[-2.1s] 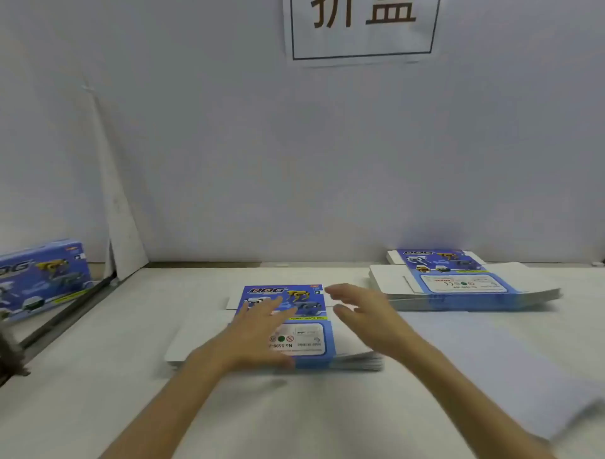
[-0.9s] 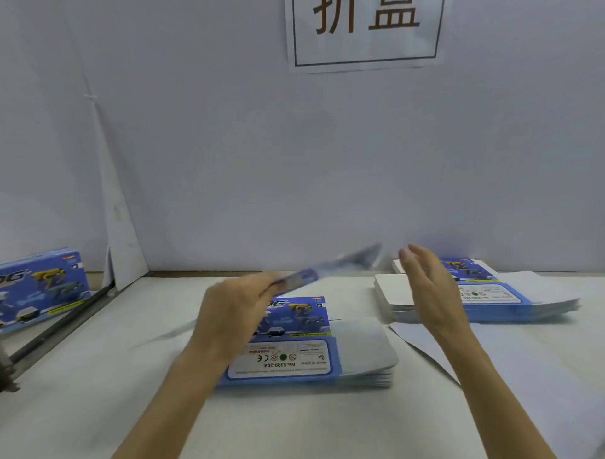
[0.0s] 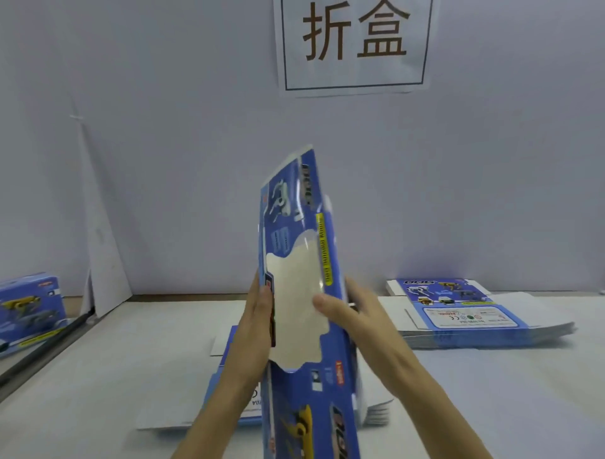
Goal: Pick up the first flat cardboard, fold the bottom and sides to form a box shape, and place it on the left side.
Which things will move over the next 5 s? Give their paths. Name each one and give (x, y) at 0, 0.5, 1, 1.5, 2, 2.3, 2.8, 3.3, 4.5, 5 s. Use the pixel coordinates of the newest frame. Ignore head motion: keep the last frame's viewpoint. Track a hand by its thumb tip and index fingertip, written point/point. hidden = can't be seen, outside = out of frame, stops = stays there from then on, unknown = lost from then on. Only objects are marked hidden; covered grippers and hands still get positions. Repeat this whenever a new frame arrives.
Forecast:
blue DOG toy cardboard box: (304, 308) (325, 307) (327, 307) (334, 285) (276, 288) (305, 302) (304, 287) (323, 307) (315, 274) (310, 291)
left hand: (270, 280)/(285, 274) (274, 303)/(266, 287) (274, 299)/(269, 284) (297, 293)/(263, 240) (292, 304)/(295, 267) (268, 298)/(270, 279) (312, 303)/(259, 249) (315, 364)/(292, 263) (288, 307)/(268, 248) unknown
right hand: (319, 303)/(315, 281) (361, 288)/(350, 286) (365, 289)/(358, 285) (368, 272)/(353, 269) (330, 302)/(307, 268) (359, 275)/(369, 236) (344, 291)/(348, 280) (394, 262)/(351, 267) (356, 291)/(345, 305) (350, 289)/(344, 305)

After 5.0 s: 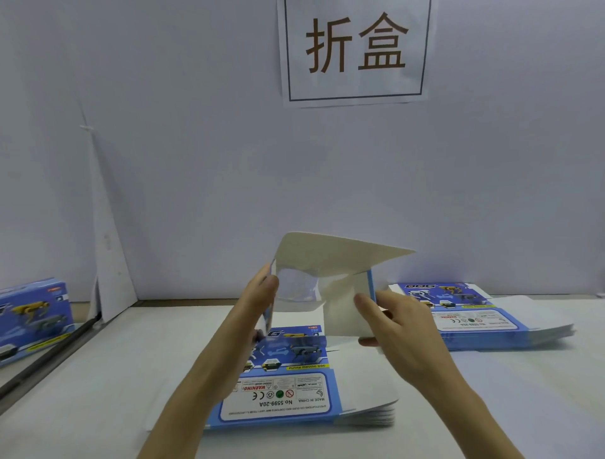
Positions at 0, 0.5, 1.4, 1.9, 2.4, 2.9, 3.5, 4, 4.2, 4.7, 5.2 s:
blue DOG toy cardboard box: (317, 293) (318, 297) (312, 323) (307, 323) (315, 304) (303, 294) (320, 304) (328, 307) (315, 302) (296, 306) (296, 315)
right hand: (355, 292)/(350, 307) (355, 292)/(353, 315) (347, 315)/(341, 278) (333, 328)/(324, 292) (346, 295)/(337, 302) (383, 268)/(379, 291) (356, 317)/(342, 326) (394, 282)/(371, 280) (408, 271)/(402, 253) (440, 255)/(409, 244) (408, 267)/(386, 263)

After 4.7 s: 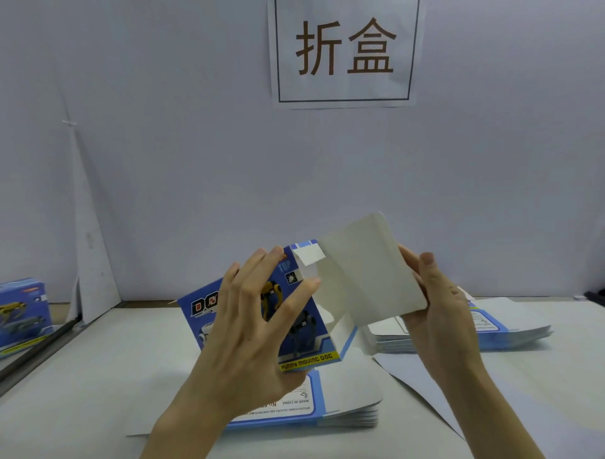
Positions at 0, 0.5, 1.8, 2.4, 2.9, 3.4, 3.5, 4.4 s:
blue DOG toy cardboard box: (279, 308) (280, 316) (264, 336) (317, 370) (311, 375) (310, 357) (308, 357) (317, 290)
left hand: (320, 361)/(310, 275) (317, 372)/(322, 290) (337, 342)/(284, 241) (283, 302)/(274, 263) (270, 289)/(273, 269) (278, 296)/(266, 246) (277, 301)/(264, 247) (319, 347)/(274, 247)
right hand: (421, 258)/(392, 247) (390, 270)/(369, 265) (311, 319)/(314, 265) (361, 285)/(358, 272) (365, 289)/(351, 283) (349, 303)/(354, 242) (347, 304)/(352, 243) (370, 274)/(337, 285)

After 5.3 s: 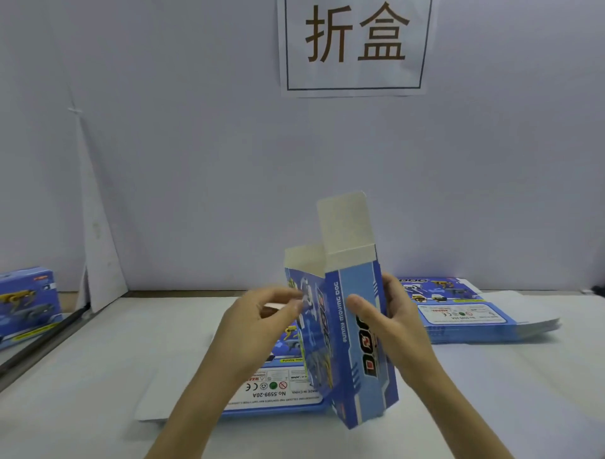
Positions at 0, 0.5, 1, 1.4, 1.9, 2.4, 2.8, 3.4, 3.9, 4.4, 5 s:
blue DOG toy cardboard box: (342, 336) (313, 336) (324, 341) (320, 340) (321, 336) (312, 335) (311, 337) (313, 337) (313, 333) (314, 329) (312, 326)
left hand: (304, 297)/(305, 287) (299, 334)/(265, 246) (320, 348)/(270, 251) (311, 340)/(262, 251) (317, 337)/(263, 248) (311, 333)/(259, 234) (292, 324)/(270, 259) (256, 310)/(254, 282) (274, 315)/(269, 281) (261, 294)/(259, 270) (350, 357)/(261, 284)
right hand: (344, 301)/(358, 277) (368, 294)/(361, 265) (377, 275)/(368, 281) (386, 276)/(371, 262) (380, 294)/(370, 268) (349, 306)/(341, 282) (346, 305)/(342, 293) (348, 305)/(343, 284) (352, 311)/(354, 275) (361, 314)/(378, 259) (355, 251)/(364, 228)

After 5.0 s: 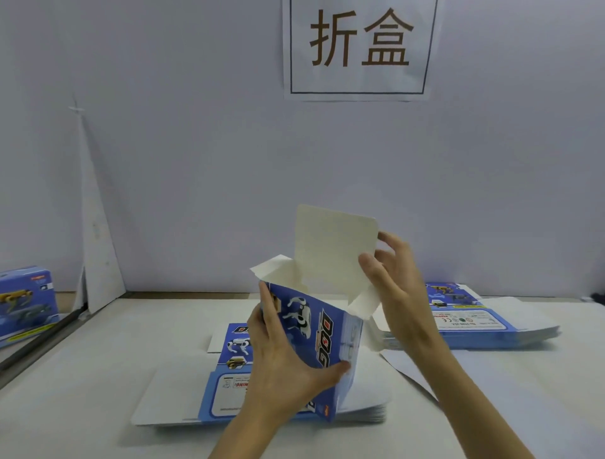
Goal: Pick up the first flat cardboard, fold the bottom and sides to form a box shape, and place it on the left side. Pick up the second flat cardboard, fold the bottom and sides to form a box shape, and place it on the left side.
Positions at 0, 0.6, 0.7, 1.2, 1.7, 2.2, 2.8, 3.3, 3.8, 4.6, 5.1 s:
blue DOG toy cardboard box: (314, 331) (314, 335) (314, 336) (311, 340) (311, 340) (304, 335) (322, 332) (318, 330) (313, 329) (17, 210) outside
left hand: (351, 363)/(263, 288) (349, 362)/(269, 296) (349, 363)/(269, 297) (350, 361)/(269, 293) (348, 359)/(265, 297) (352, 356)/(258, 292) (313, 353)/(288, 320) (295, 346)/(295, 347) (297, 352)/(296, 339) (30, 242)/(51, 252) (264, 413)/(266, 361)
right hand: (358, 257)/(366, 233) (345, 314)/(347, 326) (349, 292)/(348, 299) (357, 225)/(340, 223) (327, 219)/(324, 219) (389, 222)/(391, 207) (341, 367)/(344, 339) (335, 372)/(352, 328) (338, 371)/(343, 334) (291, 379)/(285, 337) (268, 398)/(266, 405)

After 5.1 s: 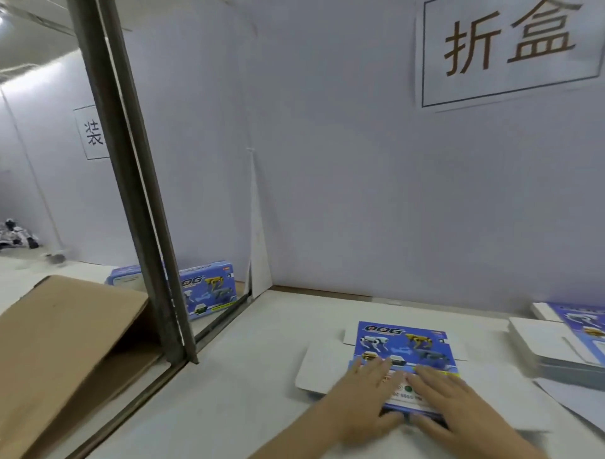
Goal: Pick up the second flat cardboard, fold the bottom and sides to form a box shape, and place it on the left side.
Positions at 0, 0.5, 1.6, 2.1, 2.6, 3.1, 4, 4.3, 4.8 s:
blue DOG toy cardboard box: (405, 369) (405, 369) (411, 379) (415, 248) (466, 265) (487, 289) (490, 294) (497, 284) (452, 281)
left hand: (400, 405)/(399, 359) (367, 454)/(391, 419) (378, 431)/(394, 402) (367, 261)/(365, 244) (411, 272)/(387, 238) (447, 318)/(413, 278) (423, 293)/(408, 274) (430, 287)/(393, 249) (407, 279)/(406, 270)
right hand: (407, 390)/(401, 399) (422, 425)/(418, 387) (432, 399)/(421, 388) (502, 281)/(546, 239) (496, 273)/(517, 247) (497, 315)/(485, 301) (516, 290)/(501, 282) (518, 281)/(503, 278) (487, 290)/(512, 248)

